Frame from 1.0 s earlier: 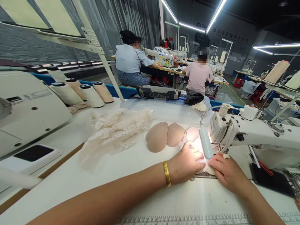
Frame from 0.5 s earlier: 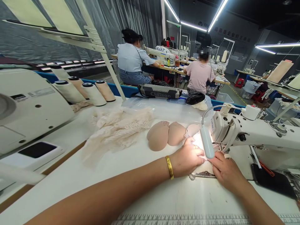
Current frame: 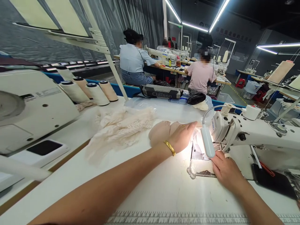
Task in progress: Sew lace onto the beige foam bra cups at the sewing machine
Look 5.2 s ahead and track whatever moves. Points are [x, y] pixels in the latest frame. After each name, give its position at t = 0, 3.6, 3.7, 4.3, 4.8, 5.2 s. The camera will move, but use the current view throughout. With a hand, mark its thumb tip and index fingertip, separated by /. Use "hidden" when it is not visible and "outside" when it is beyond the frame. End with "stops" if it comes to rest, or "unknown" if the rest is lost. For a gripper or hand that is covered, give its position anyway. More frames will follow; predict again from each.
black thread snips: hidden hidden [232, 174] [232, 165] [232, 157] [232, 157]
pale lace piece: hidden [120, 166] [143, 181] [174, 173] [182, 170] [179, 196]
left hand: [188, 133]/[198, 127] [145, 156]/[151, 145] [163, 180]/[172, 159] [149, 172]/[167, 160] [184, 154]/[181, 159] [170, 221]/[171, 216]

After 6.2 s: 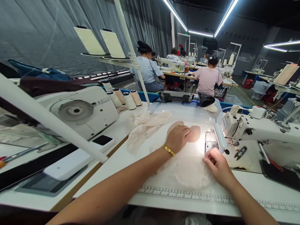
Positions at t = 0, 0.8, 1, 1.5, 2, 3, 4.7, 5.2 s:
pale lace piece: [191, 170] [200, 180] [193, 179] [193, 140] [193, 143] [193, 139] [194, 136] [192, 132]
beige foam bra cup: [192, 134] [196, 178] [201, 167] [203, 154] [205, 154] [208, 153] [205, 146] [202, 140]
left hand: [189, 133]/[192, 134] [198, 167]/[203, 154] [197, 174]/[192, 175] [199, 159]/[204, 161] [205, 156]/[204, 162] [213, 155]/[210, 155] [211, 148]/[212, 152] [210, 140]/[210, 146]
right hand: [206, 158]/[207, 162] [205, 163]/[205, 164] [213, 159]/[210, 160] [213, 161]/[210, 166] [222, 158]/[214, 159] [222, 158]/[214, 155] [223, 158]/[216, 156] [218, 155]/[217, 156]

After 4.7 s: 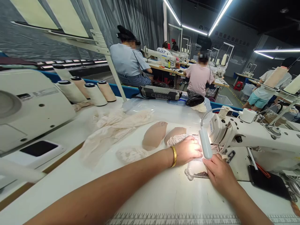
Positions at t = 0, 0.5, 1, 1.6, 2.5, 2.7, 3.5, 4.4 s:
pale lace piece: [179, 141] [176, 137] [178, 172] [181, 185] [179, 174] [179, 174] [183, 167] [202, 198]
beige foam bra cup: [191, 152] [188, 145] [181, 178] [187, 193] [193, 185] [195, 184] [193, 176] [202, 175]
left hand: [198, 155]/[199, 159] [196, 146]/[197, 153] unknown
right hand: [210, 165]/[203, 164] [206, 163]/[203, 164] [185, 198]/[188, 182] [192, 196]/[201, 167] [198, 187]/[204, 167] [199, 187]/[206, 167] [197, 189]/[205, 167] [212, 166]/[204, 170]

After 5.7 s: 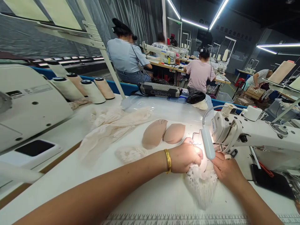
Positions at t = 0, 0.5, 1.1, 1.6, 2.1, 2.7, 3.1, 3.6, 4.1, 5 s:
pale lace piece: [202, 183] [202, 176] [202, 172] [198, 168] [202, 163] [202, 164] [199, 157] [199, 151] [200, 150] [198, 147]
beige foam bra cup: [202, 164] [202, 160] [201, 157] [199, 161] [201, 158] [201, 157] [200, 153] [200, 153] [200, 154] [199, 151]
left hand: [187, 163]/[195, 172] [186, 163]/[196, 167] [188, 160]/[195, 164] [191, 165]/[196, 161] [188, 186]/[197, 169] [188, 161]/[198, 165] [192, 156]/[195, 162] [192, 157]/[196, 162] [193, 158]/[196, 162] [198, 164]/[197, 163]
right hand: [218, 162]/[211, 165] [219, 161]/[213, 164] [219, 156]/[213, 156] [208, 171]/[205, 164] [222, 160]/[214, 162] [212, 162]/[206, 162] [212, 161]/[207, 155] [216, 161]/[211, 159] [218, 157]/[216, 157] [217, 161]/[212, 159]

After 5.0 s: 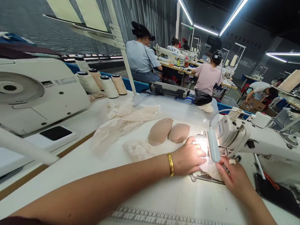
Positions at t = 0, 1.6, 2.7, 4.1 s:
pale lace piece: [202, 149] [202, 139] stops
beige foam bra cup: [202, 153] [202, 139] stops
pale lace piece: [138, 151] [138, 151] [157, 194] outside
left hand: [200, 166]/[199, 165] [149, 210]/[165, 194] [155, 176]/[159, 180] [163, 162]/[164, 177]
right hand: [220, 166]/[215, 162] [216, 166]/[211, 167] [166, 192]/[164, 183] [170, 186]/[173, 194]

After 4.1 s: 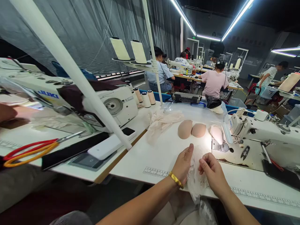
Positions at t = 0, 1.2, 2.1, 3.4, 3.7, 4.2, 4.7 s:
pale lace piece: [196, 178] [196, 162] [203, 161] [212, 163] [214, 161] [216, 158] [216, 153]
beige foam bra cup: hidden [186, 124] [200, 155] [213, 155] [215, 156] [217, 154] [216, 150]
left hand: [194, 143]/[193, 155] [185, 129]/[186, 131] [203, 154]/[201, 150] [214, 155]/[213, 159] [214, 157]/[213, 159] [215, 157]/[214, 159] [218, 150]/[216, 152]
right hand: [199, 158]/[201, 165] [205, 153]/[205, 153] [215, 151]/[213, 153] [224, 160]/[216, 161] [224, 161]/[217, 164] [223, 159]/[218, 158] [225, 153]/[221, 155]

